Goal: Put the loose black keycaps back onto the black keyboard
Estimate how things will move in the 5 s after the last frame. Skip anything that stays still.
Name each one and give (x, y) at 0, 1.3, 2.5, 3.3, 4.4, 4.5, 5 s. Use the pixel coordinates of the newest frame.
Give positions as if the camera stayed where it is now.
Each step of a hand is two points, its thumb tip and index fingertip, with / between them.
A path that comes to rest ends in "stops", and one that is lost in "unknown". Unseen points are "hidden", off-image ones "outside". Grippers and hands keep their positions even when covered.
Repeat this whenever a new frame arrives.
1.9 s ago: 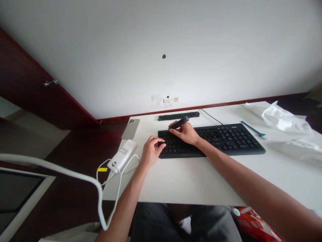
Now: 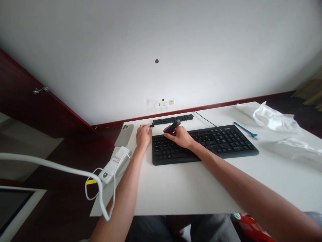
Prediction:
left hand: (151, 128)/(151, 124) (151, 130)/(153, 128) (149, 131)/(155, 127) (148, 131)/(155, 125) (158, 147)/(162, 149) stops

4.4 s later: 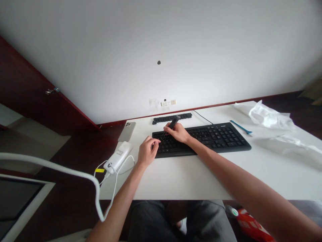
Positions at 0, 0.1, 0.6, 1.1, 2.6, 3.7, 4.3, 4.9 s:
black keycap puller tool: (173, 124) (172, 125) (171, 126) (169, 127) (169, 134) (163, 133) (163, 131) (160, 131)
right hand: (164, 128)/(166, 132) (164, 128)/(166, 132) (164, 131)/(165, 134) (162, 134)/(164, 138) (164, 144)/(162, 142) (160, 144)/(160, 142) (160, 143)/(161, 141) (159, 139)/(158, 139)

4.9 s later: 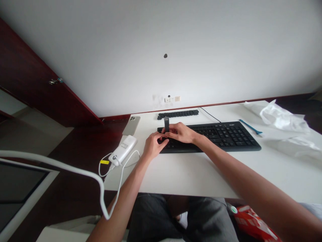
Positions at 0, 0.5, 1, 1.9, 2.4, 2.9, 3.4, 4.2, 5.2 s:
black keycap puller tool: (167, 126) (170, 122) (180, 115) (182, 113) stops
small black keycap: hidden hidden (165, 137) (164, 122) (164, 121) (162, 120) (162, 119) hidden (163, 118)
left hand: (167, 140)/(166, 139) (166, 139)/(167, 137) (166, 140)/(167, 136) (164, 124)/(165, 121) (163, 123)/(164, 122) (162, 121)/(164, 120) (161, 122)/(164, 119) (160, 122)/(164, 121) (162, 120)/(165, 120)
right hand: (166, 134)/(164, 134) (167, 129)/(166, 132) (175, 119)/(175, 123) (176, 117)/(177, 122) stops

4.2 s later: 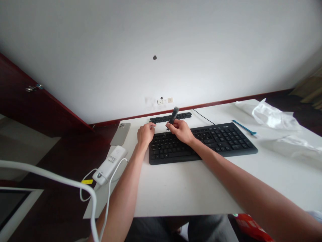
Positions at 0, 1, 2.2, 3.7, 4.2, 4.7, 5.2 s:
black keycap puller tool: (173, 118) (175, 118) (174, 126) (171, 130) (168, 132) (166, 132) (166, 130)
left hand: (151, 128)/(156, 126) (153, 127)/(157, 126) (159, 140)/(163, 148) (159, 139)/(161, 144) (160, 143)/(158, 149) (159, 145)/(161, 148) (163, 146)/(160, 146)
right hand: (167, 124)/(168, 128) (168, 123)/(166, 126) (164, 131)/(167, 137) (163, 137)/(166, 143) (164, 147)/(161, 145) (163, 147)/(161, 143) (163, 145)/(161, 141)

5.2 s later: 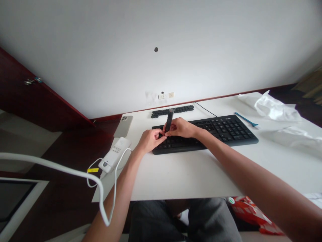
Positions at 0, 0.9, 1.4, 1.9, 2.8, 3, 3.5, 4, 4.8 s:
black keycap puller tool: (169, 121) (167, 125) (166, 122) (174, 123) (151, 126) (156, 127) (168, 123) (171, 123) (168, 130)
left hand: (166, 137)/(163, 137) (165, 138)/(159, 141) (164, 138)/(161, 141) (167, 138)/(168, 136) (164, 138)/(163, 130) (164, 139)/(164, 130) (165, 138)/(165, 138) stops
right hand: (166, 136)/(164, 132) (161, 131)/(161, 135) (153, 125)/(162, 133) (160, 123)/(170, 130) (146, 130)/(153, 133) (146, 129)/(158, 133) (153, 125)/(165, 131) (157, 123)/(168, 131) (155, 131)/(167, 137)

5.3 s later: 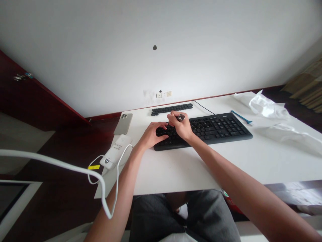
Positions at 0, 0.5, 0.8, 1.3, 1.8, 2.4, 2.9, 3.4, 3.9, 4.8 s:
black keycap puller tool: (180, 118) (186, 114) (182, 116) (181, 118) stops
small black keycap: hidden (165, 132) (165, 130) (157, 120) (158, 119) (158, 118) (160, 118) (160, 117) (159, 115) (160, 114)
left hand: (166, 136)/(168, 126) (166, 132)/(167, 131) (166, 130)/(166, 130) (156, 118)/(156, 120) (155, 118)/(155, 118) (157, 120)/(159, 117) (160, 120)/(156, 120) (160, 118)/(161, 119) (157, 118)/(161, 115) (157, 118)/(161, 116)
right hand: (168, 115)/(177, 124) (179, 109)/(185, 117) (176, 113)/(182, 120) (176, 113)/(181, 120) (175, 114)/(181, 121) stops

